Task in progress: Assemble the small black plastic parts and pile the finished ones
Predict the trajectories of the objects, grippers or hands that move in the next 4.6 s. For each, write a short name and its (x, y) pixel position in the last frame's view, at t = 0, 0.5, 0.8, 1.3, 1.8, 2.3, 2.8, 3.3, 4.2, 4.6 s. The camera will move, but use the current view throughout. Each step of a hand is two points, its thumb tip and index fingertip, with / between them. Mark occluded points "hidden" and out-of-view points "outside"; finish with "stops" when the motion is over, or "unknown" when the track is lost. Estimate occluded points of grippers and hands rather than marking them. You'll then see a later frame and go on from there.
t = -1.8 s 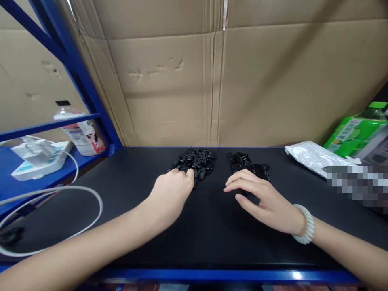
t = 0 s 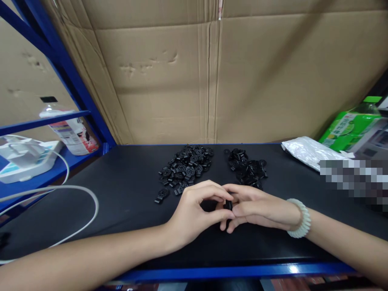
small black plastic part: (228, 205) (228, 204) (232, 204) (233, 208) (234, 213) (232, 194) (255, 164) hidden hidden hidden
left hand: (236, 216)/(235, 204) (236, 213)/(237, 202) (238, 215)/(240, 203) (240, 219)/(243, 207) (242, 224)/(241, 210) (220, 193)/(227, 187) (192, 186)/(195, 164) (174, 211)/(174, 158) (206, 190)/(206, 177) (212, 179)/(213, 178)
right hand: (230, 214)/(220, 201) (232, 215)/(217, 198) (240, 217)/(224, 200) (242, 221)/(224, 204) (244, 223)/(228, 210) (242, 210)/(222, 184) (252, 168)/(244, 152) (246, 179)/(269, 201) (260, 199)/(274, 198) (254, 193)/(247, 194)

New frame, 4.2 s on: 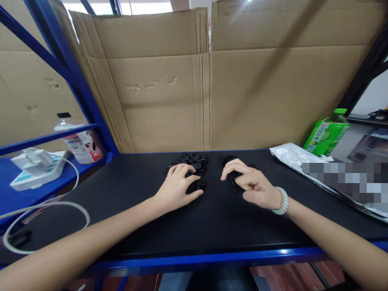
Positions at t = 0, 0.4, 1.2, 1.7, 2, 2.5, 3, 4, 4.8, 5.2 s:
small black plastic part: (198, 185) (203, 181) (210, 187) (218, 190) (218, 194) (217, 198) (219, 205) (223, 203) (248, 164) hidden
left hand: (202, 192)/(202, 180) (207, 181)/(208, 181) (217, 194)/(207, 194) (217, 195)/(216, 190) (220, 201)/(219, 190) (219, 205)/(222, 197) (222, 210)/(230, 207) (216, 208)/(222, 204) (211, 193)/(208, 209) (220, 221)/(213, 209)
right hand: (243, 195)/(253, 193) (240, 192)/(234, 191) (220, 193)/(211, 187) (219, 193)/(217, 190) (219, 193)/(217, 189) (220, 202)/(210, 190) (226, 210)/(212, 201) (228, 213)/(214, 199) (242, 167)/(235, 156) (237, 170)/(228, 163)

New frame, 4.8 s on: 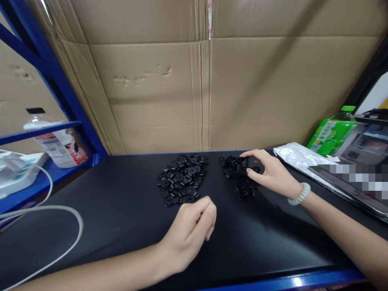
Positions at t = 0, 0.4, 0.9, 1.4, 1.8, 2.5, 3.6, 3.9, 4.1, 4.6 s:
small black plastic part: hidden hidden hidden (222, 216) (221, 217) (227, 224) (245, 173) hidden hidden hidden
left hand: (216, 207)/(213, 228) (226, 240)/(217, 224) (218, 237)/(231, 233) (222, 225)/(229, 210) (227, 224)/(231, 212) (230, 232)/(240, 223) (215, 211)/(219, 207) (220, 232)/(230, 218) (217, 227)/(217, 203) (209, 238)/(222, 232)
right hand: (249, 171)/(240, 159) (244, 176)/(233, 167) (236, 194)/(225, 195) (228, 208)/(218, 198) (224, 223)/(208, 208) (232, 231)/(222, 227) (244, 182)/(233, 169) (244, 174)/(234, 165) (240, 182)/(229, 177) (224, 213)/(218, 205)

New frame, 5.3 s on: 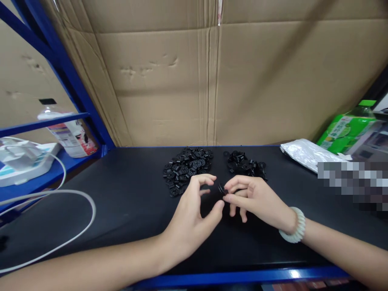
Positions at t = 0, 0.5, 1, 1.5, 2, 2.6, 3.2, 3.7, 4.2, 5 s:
small black plastic part: (221, 191) (227, 209) (229, 216) (232, 223) (235, 215) (260, 161) hidden hidden hidden hidden
small black plastic part: hidden hidden hidden hidden hidden hidden hidden (228, 208) (229, 214) (225, 190)
left hand: (218, 204)/(217, 191) (232, 218)/(233, 206) (237, 225)/(240, 216) (239, 234)/(243, 227) (223, 217)/(232, 212) (202, 187)/(209, 175) (207, 200)/(213, 193) (234, 219)/(237, 206) (235, 222)/(239, 212) (215, 193)/(217, 185)
right hand: (223, 198)/(226, 193) (230, 215)/(219, 199) (237, 226)/(219, 209) (243, 230)/(227, 223) (242, 228)/(222, 209) (254, 163)/(245, 150) (247, 174)/(238, 169) (229, 212)/(218, 206) (234, 222)/(220, 213) (234, 198)/(224, 182)

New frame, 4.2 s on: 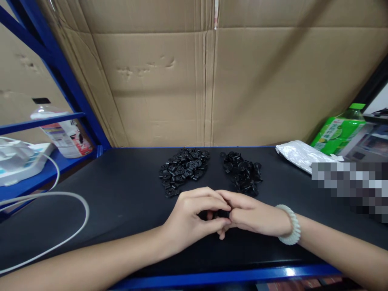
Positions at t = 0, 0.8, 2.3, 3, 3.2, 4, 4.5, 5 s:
small black plastic part: (223, 214) (220, 191) hidden hidden hidden hidden hidden hidden
small black plastic part: hidden hidden (210, 204) (221, 204) (222, 208) (221, 199) (249, 164) hidden
left hand: (229, 222)/(233, 212) (210, 193)/(212, 185) (212, 210)/(219, 201) (224, 212)/(230, 200) (226, 216)/(231, 205) (211, 193)/(212, 182) (211, 194)/(212, 180) (216, 219)/(233, 210)
right hand: (228, 222)/(214, 213) (228, 198)/(219, 182) (229, 196)/(218, 196) (222, 213)/(211, 204) (225, 218)/(212, 207) (226, 216)/(209, 187) (240, 169)/(235, 157) (243, 161)/(236, 154)

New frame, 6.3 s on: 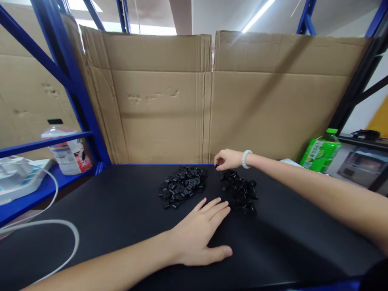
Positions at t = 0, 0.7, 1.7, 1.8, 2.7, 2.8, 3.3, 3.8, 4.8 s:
small black plastic part: hidden (217, 225) (219, 223) (220, 223) (217, 220) (216, 220) (213, 208) (242, 173) hidden
left hand: (229, 255)/(233, 211) (221, 233)/(225, 221) (222, 231)/(226, 218) (223, 232)/(227, 219) (216, 224)/(223, 220) (215, 219)/(220, 219) (207, 200)/(209, 195) (211, 216)/(220, 210) (198, 185)/(199, 176)
right hand: (218, 171)/(216, 170) (222, 201)/(215, 198) (223, 235)/(205, 221) (224, 236)/(207, 224) (222, 231)/(204, 214) (219, 229)/(201, 210) (218, 223)/(204, 201) (245, 177)/(238, 169) (226, 208)/(216, 203)

